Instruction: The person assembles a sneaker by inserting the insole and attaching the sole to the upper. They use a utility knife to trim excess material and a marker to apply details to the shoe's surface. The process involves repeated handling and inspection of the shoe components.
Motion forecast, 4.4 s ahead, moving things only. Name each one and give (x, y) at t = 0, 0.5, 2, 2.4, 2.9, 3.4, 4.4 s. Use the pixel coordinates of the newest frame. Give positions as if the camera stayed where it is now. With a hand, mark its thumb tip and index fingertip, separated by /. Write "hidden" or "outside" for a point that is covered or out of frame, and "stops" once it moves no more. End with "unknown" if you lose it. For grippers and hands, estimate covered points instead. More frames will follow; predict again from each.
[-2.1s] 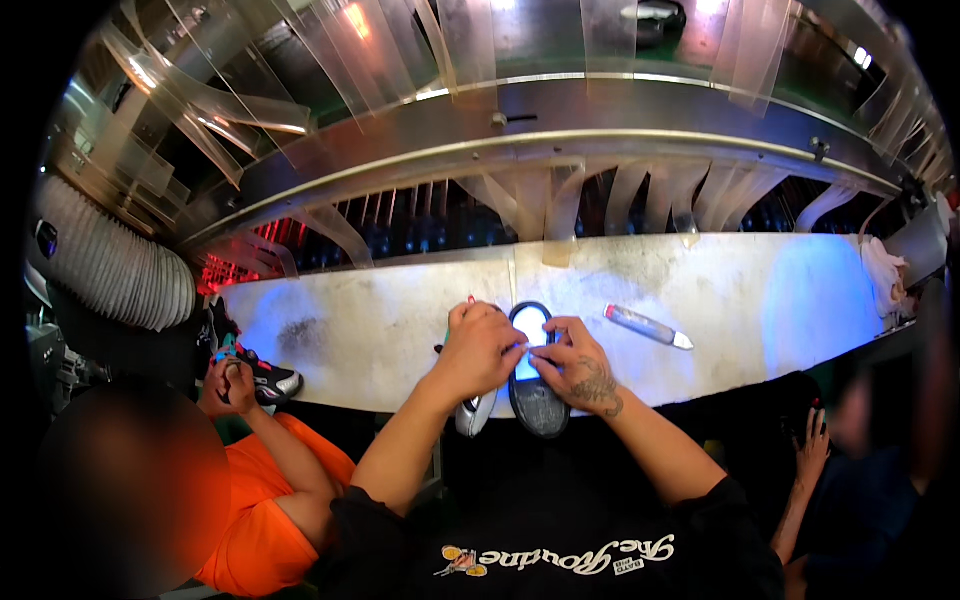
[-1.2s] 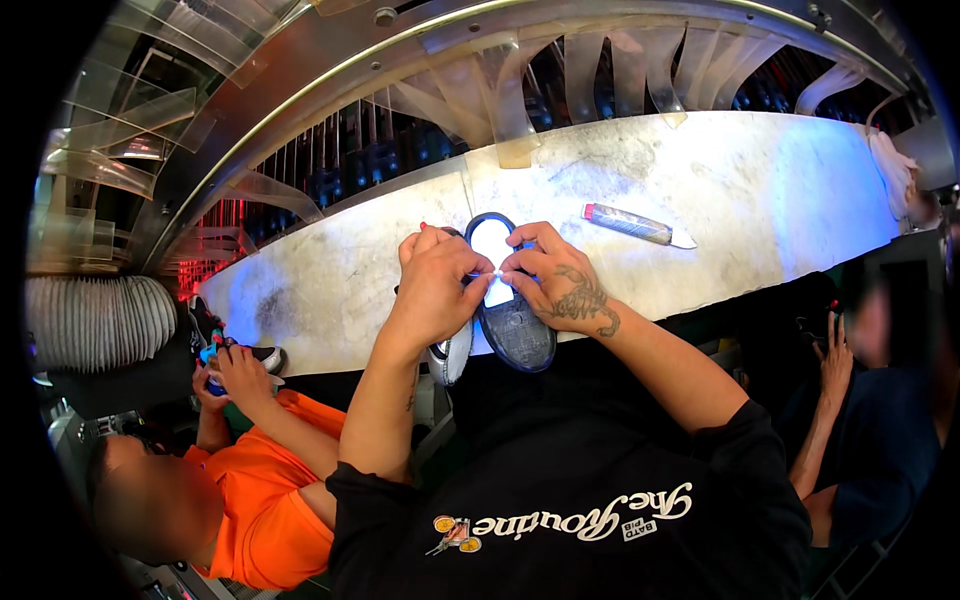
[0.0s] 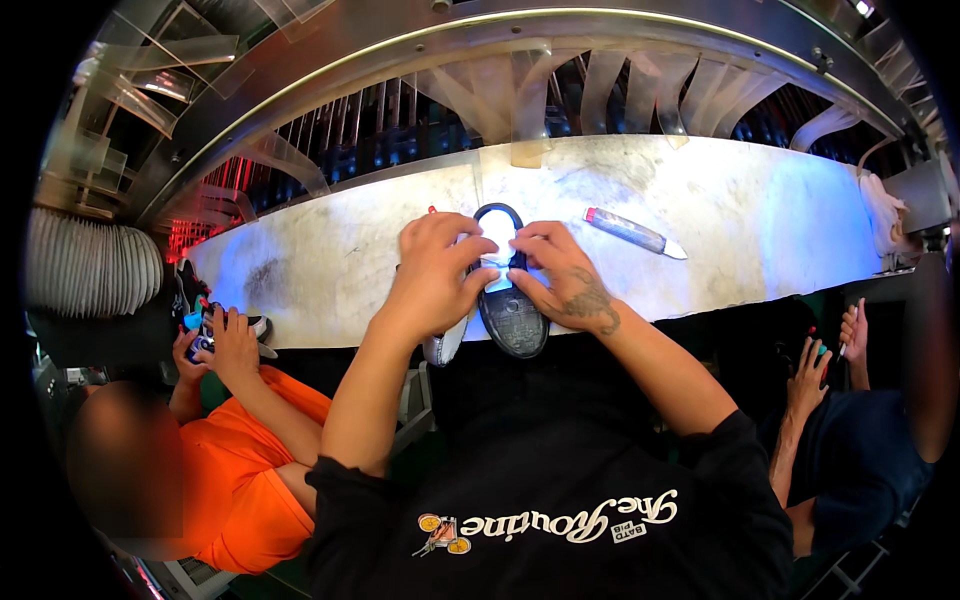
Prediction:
black sneaker upper with teal last and red tabs: (444, 339) (458, 298) (524, 340) (525, 333) (543, 326) (552, 330) (574, 325)
black and blue sole with white insert: (507, 282) (520, 318) (538, 414) (536, 406) (557, 398) (566, 395) (581, 387)
left hand: (483, 275)/(477, 260) (453, 354)/(429, 324) (537, 429)/(511, 416) (537, 420)/(503, 401) (569, 417)/(528, 371) (575, 404)/(530, 377) (586, 392)/(555, 372)
right hand: (514, 283)/(518, 252) (528, 389)/(518, 367) (546, 423)/(561, 411) (544, 416)/(571, 377) (579, 393)/(562, 354) (572, 411)/(578, 354) (596, 390)/(604, 344)

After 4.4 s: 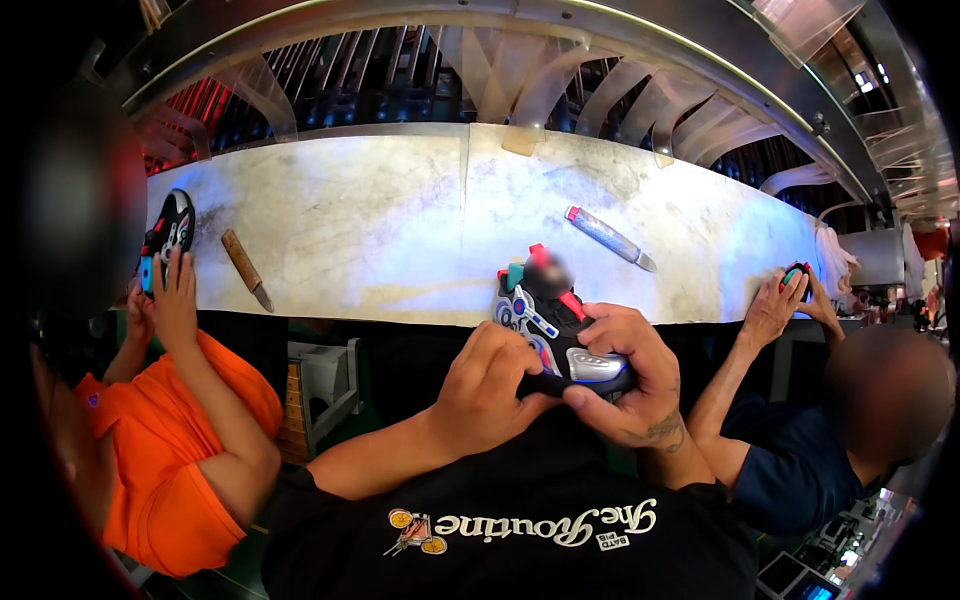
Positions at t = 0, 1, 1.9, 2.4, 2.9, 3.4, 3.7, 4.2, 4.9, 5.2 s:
black sneaker upper with teal last and red tabs: (555, 321) (558, 319) (577, 339) (555, 345) (550, 347) (503, 311) (514, 319) (516, 322) (507, 311) (502, 309)
black and blue sole with white insert: (558, 384) (558, 378) (562, 383) (541, 391) (534, 395) (475, 378) (488, 383) (485, 408) (485, 383) (481, 381)
left hand: (555, 389)/(534, 367) (545, 379)/(526, 353) (564, 373)/(582, 323) (545, 367)/(551, 327) (540, 369)/(544, 326) (490, 402)/(476, 321) (496, 412)/(487, 327) (497, 438)/(487, 361) (490, 380)/(478, 322) (490, 413)/(490, 334)
right hand: (575, 389)/(590, 344) (573, 386)/(590, 355) (587, 403)/(613, 319) (569, 415)/(589, 344) (581, 411)/(584, 349) (504, 398)/(515, 355) (500, 403)/(523, 378) (507, 422)/(525, 404) (482, 391)/(509, 367) (495, 387)/(516, 368)

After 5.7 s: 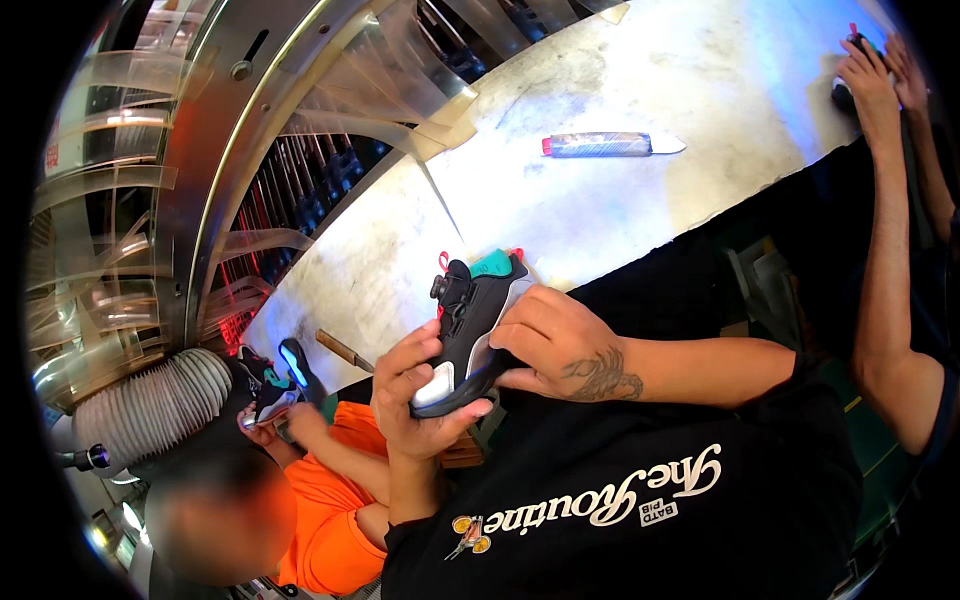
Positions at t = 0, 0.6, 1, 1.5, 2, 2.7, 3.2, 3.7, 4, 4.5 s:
black sneaker upper with teal last and red tabs: (473, 318) (460, 302) (456, 299) (444, 292) (467, 280) (478, 299) (441, 317) (418, 264) (440, 284) (445, 318)
black and blue sole with white insert: (477, 381) (457, 355) (454, 350) (447, 336) (495, 341) (528, 356) (471, 368) (451, 329) (465, 344) (468, 385)
left hand: (498, 408)/(427, 365) (456, 359)/(405, 326) (458, 353)/(403, 320) (448, 331)/(389, 307) (436, 291)/(423, 273) (507, 382)/(472, 322) (490, 399)/(443, 348) (486, 359)/(427, 311) (502, 368)/(434, 329) (501, 400)/(412, 368)
right hand: (508, 377)/(500, 342) (496, 355)/(498, 333) (493, 343)/(495, 307) (482, 342)/(483, 303) (484, 292)/(483, 256) (422, 241)/(432, 240) (398, 288)/(393, 267) (492, 340)/(448, 298) (489, 345)/(477, 317) (493, 379)/(480, 348)

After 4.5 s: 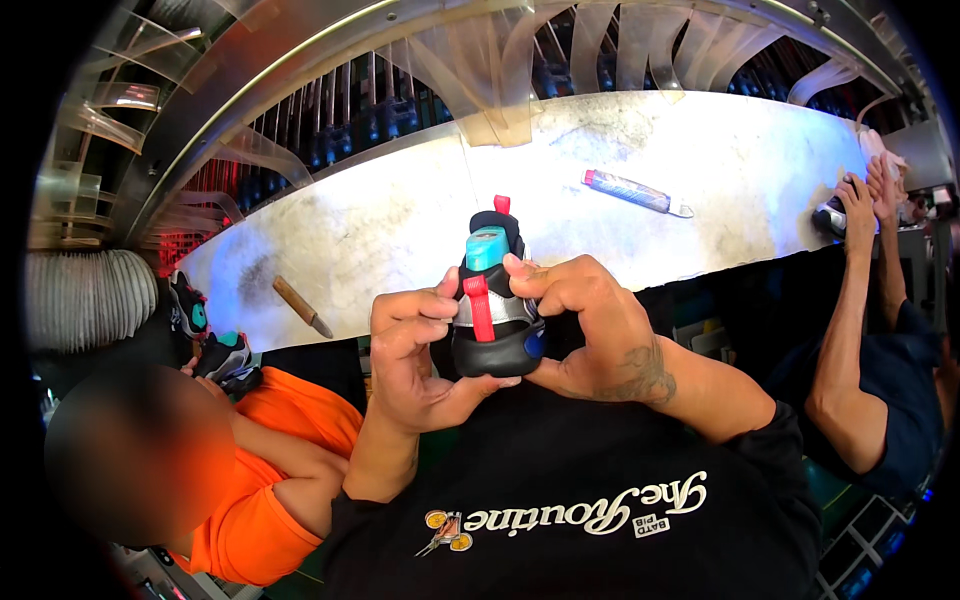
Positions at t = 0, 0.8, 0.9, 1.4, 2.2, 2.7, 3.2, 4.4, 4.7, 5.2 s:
black sneaker upper with teal last and red tabs: (494, 282) (458, 298) (458, 298) (423, 298) (432, 302) (442, 306) (455, 300) (499, 229) stops
black and blue sole with white insert: (497, 354) (471, 381) (471, 377) (429, 360) (439, 354) (443, 371) (456, 367) (514, 273) stops
knife with blue-grey handle and red end: (636, 192) (636, 192) (636, 192) (636, 192) (636, 192) (636, 192) (636, 192) (604, 209) (584, 226) (577, 218)
left hand: (512, 380)/(449, 322) (477, 388)/(469, 319) (468, 384)/(464, 322) (435, 375)/(402, 313) (434, 372)/(409, 322) (440, 372)/(427, 324) (457, 371)/(452, 325) (503, 284)/(502, 207) (525, 287)/(498, 198) (512, 287)/(502, 209)
right hand: (514, 356)/(537, 314) (499, 368)/(489, 347) (494, 366)/(487, 330) (467, 347)/(462, 319) (471, 353)/(464, 260) (465, 352)/(475, 268) (459, 373)/(482, 261) (618, 154)/(620, 163) (625, 165)/(601, 192) (609, 160)/(592, 195)

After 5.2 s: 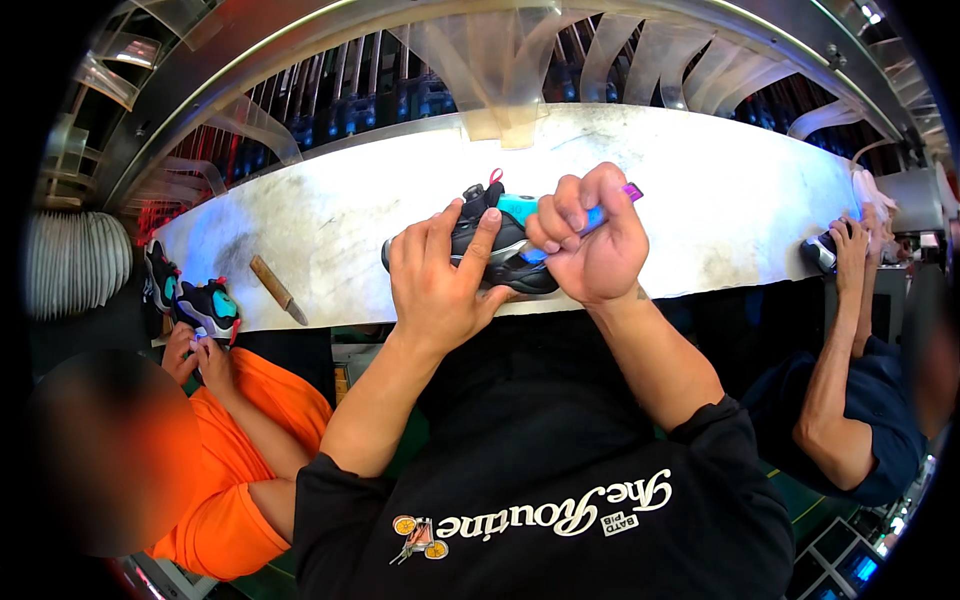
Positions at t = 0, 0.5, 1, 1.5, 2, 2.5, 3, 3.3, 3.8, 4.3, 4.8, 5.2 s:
black sneaker upper with teal last and red tabs: (495, 225) (488, 225) (494, 229) (499, 238) (479, 240) (523, 238) (513, 248) (424, 250) (438, 219) (419, 201) (506, 231) hidden
black and blue sole with white insert: (510, 276) (493, 276) (513, 278) (515, 287) (498, 291) (539, 318) (509, 333) (425, 320) (469, 228) (444, 229) (493, 283) (863, 20)
knife with blue-grey handle and red end: (579, 228) (534, 220) (632, 197) (638, 174) (643, 209) (643, 209) (643, 209) (643, 209) (634, 213) (640, 215) (657, 226) (657, 226)
left hand: (499, 290)/(500, 210) (501, 283)/(502, 209) (506, 290)/(516, 220) (533, 277)/(516, 223) (522, 289)/(501, 239) (551, 340)/(503, 193) (490, 313)/(495, 190) (378, 299)/(401, 220) (412, 263)/(381, 222) (385, 226)/(386, 202) (504, 307)/(467, 226) (469, 263)/(451, 236)
right hand: (617, 174)/(596, 207) (505, 265)/(531, 188) (657, 124)/(626, 166) (595, 171)/(618, 180) (503, 318)/(514, 209) (539, 284)/(523, 172) (507, 317)/(500, 186) (439, 279)/(457, 188) (629, 229)/(645, 205) (636, 229)/(654, 202) (500, 298)/(549, 218) unknown

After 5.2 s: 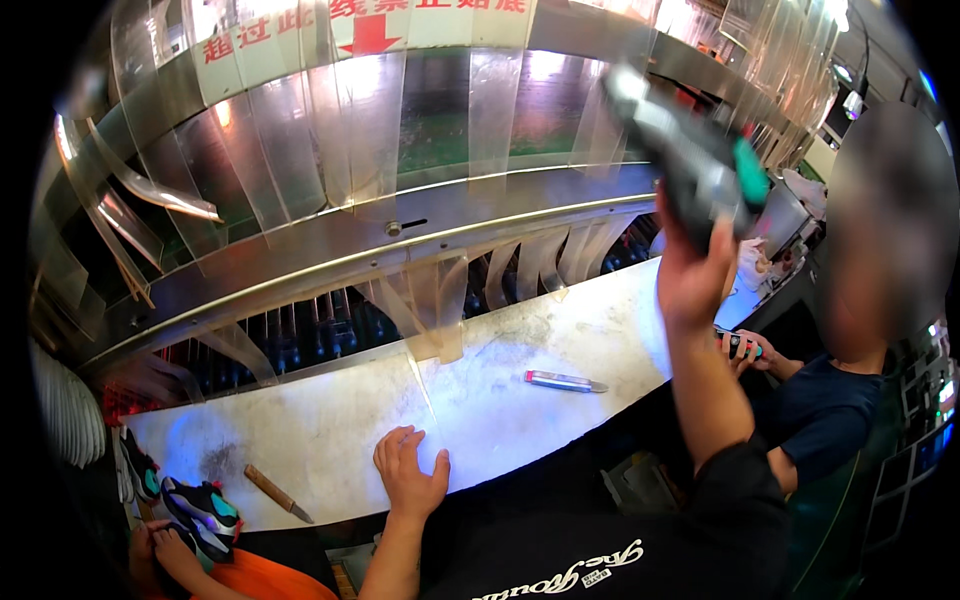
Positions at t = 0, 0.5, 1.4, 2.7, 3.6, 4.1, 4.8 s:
black sneaker upper with teal last and red tabs: hidden hidden hidden (400, 413) (413, 453) (420, 461) (439, 489)
black and blue sole with white insert: hidden hidden hidden hidden (519, 383) (469, 439) (466, 447)
left hand: (438, 454)/(419, 436) (428, 456)/(413, 445) (419, 464)/(407, 450) (416, 464)/(391, 453) (442, 501)/(413, 505) (428, 471)/(410, 439) (431, 438)/(435, 430)
right hand: (719, 213)/(708, 174) (598, 62)/(611, 37) (600, 234)/(613, 227) (499, 399)/(500, 361) (566, 403)/(565, 397) (517, 461)/(524, 438) (470, 438)/(464, 433)

